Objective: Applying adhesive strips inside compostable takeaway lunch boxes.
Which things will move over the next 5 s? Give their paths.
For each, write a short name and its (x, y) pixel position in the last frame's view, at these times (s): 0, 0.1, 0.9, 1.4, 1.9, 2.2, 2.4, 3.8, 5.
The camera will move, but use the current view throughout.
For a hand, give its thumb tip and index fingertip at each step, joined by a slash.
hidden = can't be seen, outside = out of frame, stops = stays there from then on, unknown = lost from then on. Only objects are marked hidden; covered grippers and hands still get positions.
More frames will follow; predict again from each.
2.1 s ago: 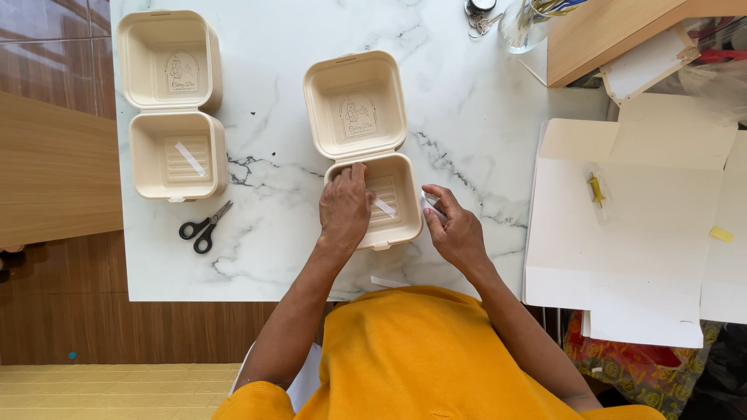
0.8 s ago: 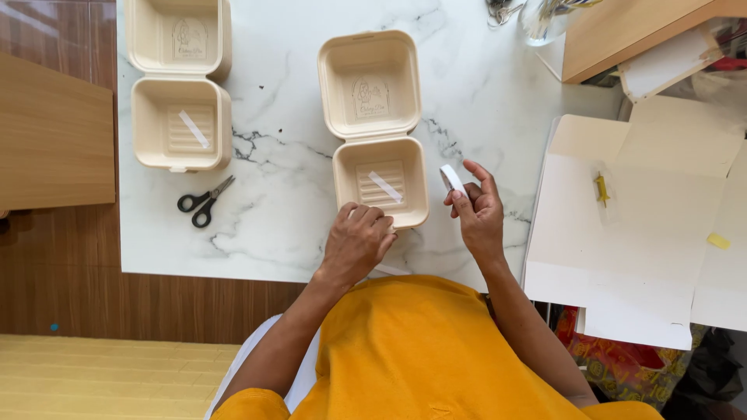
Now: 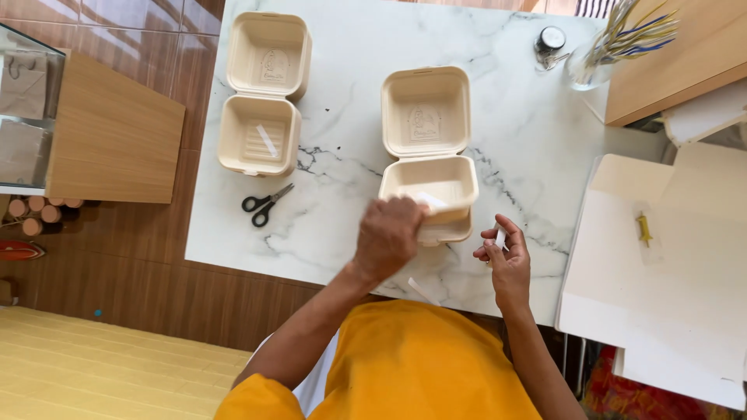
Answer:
white tape roll: (498, 239) (500, 239) (491, 213) (450, 217) (457, 210) (449, 212) (455, 222) (481, 219) (462, 233)
beige clamshell lunch box: (427, 152) (422, 147) (261, 101) (275, 85) stops
left hand: (419, 211)/(417, 216) (393, 184)/(394, 181) (238, 184)/(253, 174) (360, 187)/(364, 165) (431, 221)/(431, 195) (421, 207)/(416, 202) (410, 198)/(404, 195) (444, 234)/(439, 233) (431, 226)/(425, 217)
right hand: (488, 243)/(497, 218) (489, 241)/(497, 218) (492, 224)/(495, 210) (437, 240)/(436, 227) (434, 232)/(442, 218) (438, 236)/(441, 210) (447, 239)/(452, 218) (488, 227)/(488, 206) (451, 234)/(464, 197)

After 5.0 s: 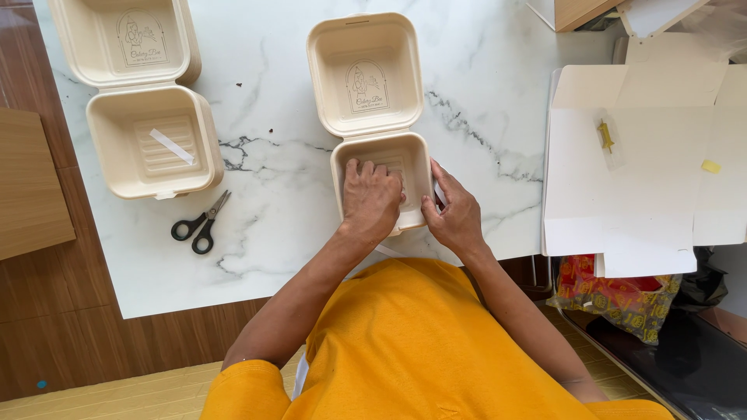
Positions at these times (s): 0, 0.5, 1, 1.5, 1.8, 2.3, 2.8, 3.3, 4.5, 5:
white tape roll: (438, 196) (439, 194) (438, 192) (427, 178) (430, 176) (439, 180) (451, 184) (452, 164) (424, 166) (407, 180)
beige clamshell lunch box: (373, 131) (373, 131) (373, 131) (373, 131) (373, 131) (365, 107) (362, 100) (91, 57) (138, 67) (138, 67)
left hand: (401, 195)/(392, 186) (391, 178)/(379, 174) (385, 187)/(381, 163) (404, 225)/(363, 146) (390, 229)/(388, 196) (390, 214)/(377, 216) (355, 174)/(351, 173) (138, 159)/(144, 159) (397, 185)/(398, 161) (384, 191)/(373, 185)
right hand: (426, 200)/(431, 156) (426, 198)/(431, 155) (425, 194)/(431, 156) (415, 179)/(422, 140) (414, 177)/(421, 141) (432, 184)/(430, 156) (472, 175)/(454, 153) (472, 164)/(459, 163) (422, 203)/(422, 187) (412, 203)/(408, 180)

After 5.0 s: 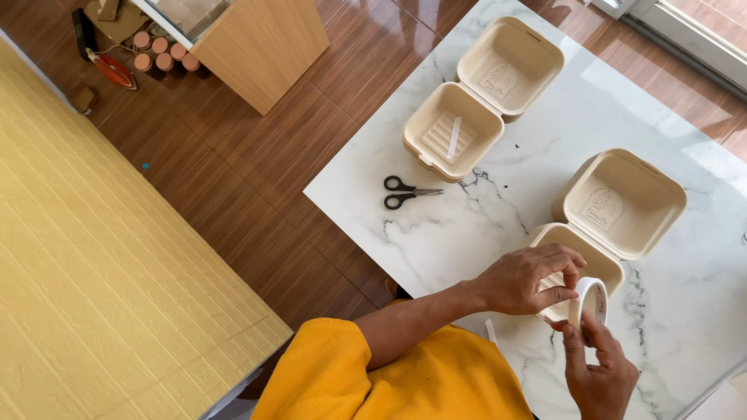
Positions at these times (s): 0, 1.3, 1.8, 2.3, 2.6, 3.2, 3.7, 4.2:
white tape roll: (589, 307) (600, 340) (674, 372) (608, 313) (605, 312) (604, 313) (597, 312) (601, 318)
left hand: (572, 296)/(565, 285) (584, 342)/(582, 331) (604, 338)/(603, 331) (569, 282)/(563, 283) (557, 277)/(553, 274) (565, 275)/(585, 252) (553, 245)/(567, 241) (566, 331)/(584, 241)
right hand: (568, 325)/(580, 307) (592, 341)/(610, 319) (672, 383)/(683, 362) (600, 300)/(622, 291) (596, 299)/(616, 289) (596, 300)/(615, 290) (592, 300)/(610, 290) (593, 304)/(612, 294)

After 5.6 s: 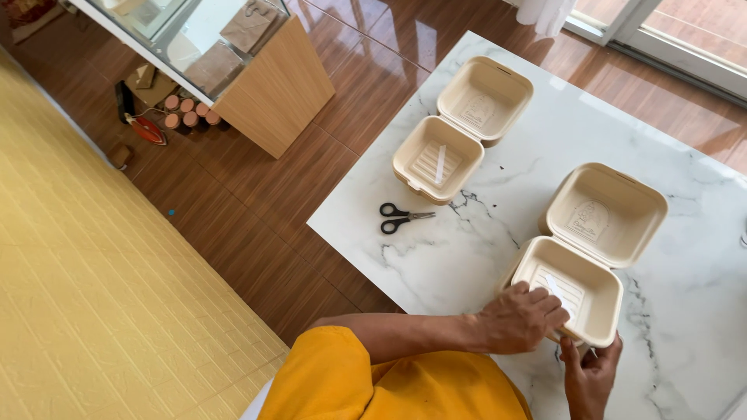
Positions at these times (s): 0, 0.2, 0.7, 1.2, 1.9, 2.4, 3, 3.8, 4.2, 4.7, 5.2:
white tape roll: (582, 349) (584, 347) (602, 349) (636, 345) (576, 330) (593, 331) (593, 332) (592, 344) (582, 350) (596, 339) (590, 334)
beige clamshell lunch box: (586, 253) (593, 246) (468, 99) (461, 133) (468, 136) stops
left hand: (553, 325)/(555, 317) (574, 284)/(574, 275) (433, 174)/(437, 168) (409, 187)/(422, 184) (589, 350)/(589, 320) (583, 343)/(588, 310) (584, 342)/(581, 311) (573, 281)/(573, 254) (568, 356)/(591, 317) (573, 342)/(595, 313) (578, 343)/(574, 338)
right hand: (565, 340)/(604, 322) (559, 334)/(592, 319) (587, 347)/(606, 326) (628, 350)/(618, 347) (573, 346)/(567, 335) (576, 348)/(578, 337) (576, 348)/(578, 333) (585, 345)/(590, 335) (566, 349)/(587, 327) (573, 350)/(596, 318) (585, 349)/(602, 320)

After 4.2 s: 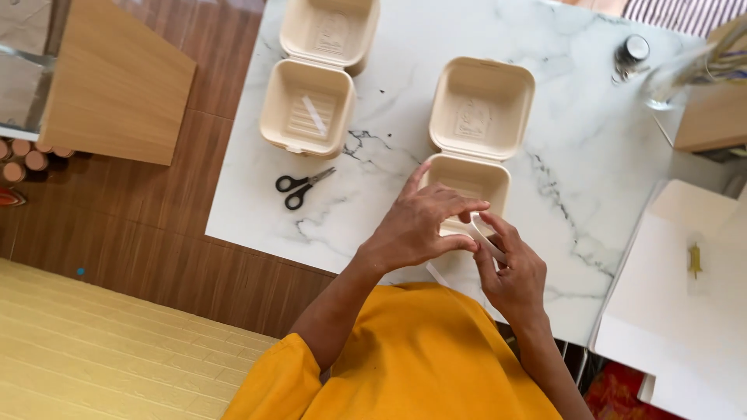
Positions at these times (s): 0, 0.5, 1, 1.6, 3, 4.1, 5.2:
white tape roll: (488, 238) (496, 222) (488, 222) (527, 218) (506, 227) (502, 220) (509, 223)
beige clamshell lunch box: (473, 156) (473, 156) (473, 156) (473, 156) (473, 156) (464, 141) (465, 92)
left hand: (476, 251)/(486, 204) (477, 235)/(487, 198) (480, 236)/(475, 233) (470, 207)/(465, 210) (445, 193)/(454, 173) (453, 237)/(434, 233) (426, 144)/(424, 142)
right hand: (477, 241)/(487, 213) (482, 240)/(490, 202) (490, 236)/(495, 202) (526, 218)/(545, 188) (493, 225)/(510, 197) (499, 226)/(503, 200) (480, 221)/(510, 190)

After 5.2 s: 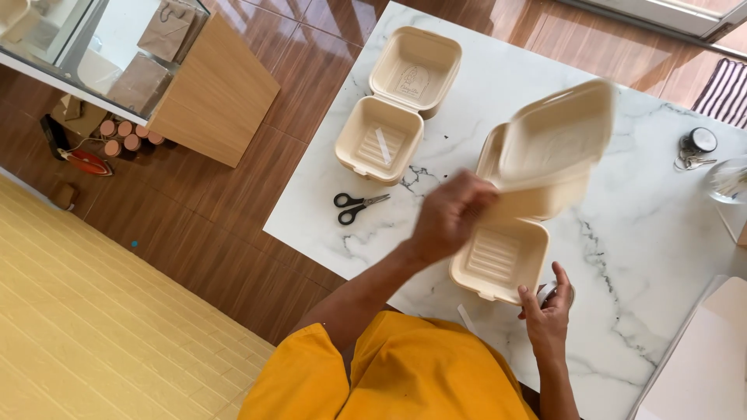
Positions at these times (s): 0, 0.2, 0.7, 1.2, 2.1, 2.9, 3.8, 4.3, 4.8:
white tape roll: (551, 295) (553, 296) (587, 303) (613, 285) (555, 277) (533, 289) (551, 306) (546, 296) (556, 303)
beige clamshell lunch box: (539, 163) (479, 83) (394, 88) (391, 92) (399, 100) stops
left hand: (494, 199)/(493, 197) (401, 126)/(405, 119) (349, 155)/(362, 150) (344, 155)/(358, 158) (540, 294)/(548, 267) (518, 247)/(508, 240) (543, 306)/(549, 284) (540, 303)/(531, 293) (542, 310)/(534, 299)
right hand: (522, 286)/(556, 264) (521, 287)/(553, 265) (571, 294)/(633, 286) (600, 285)/(595, 274) (534, 291)/(532, 274) (550, 295)/(561, 273) (544, 305)/(553, 287) (548, 307)/(552, 285) (550, 308)/(561, 277)

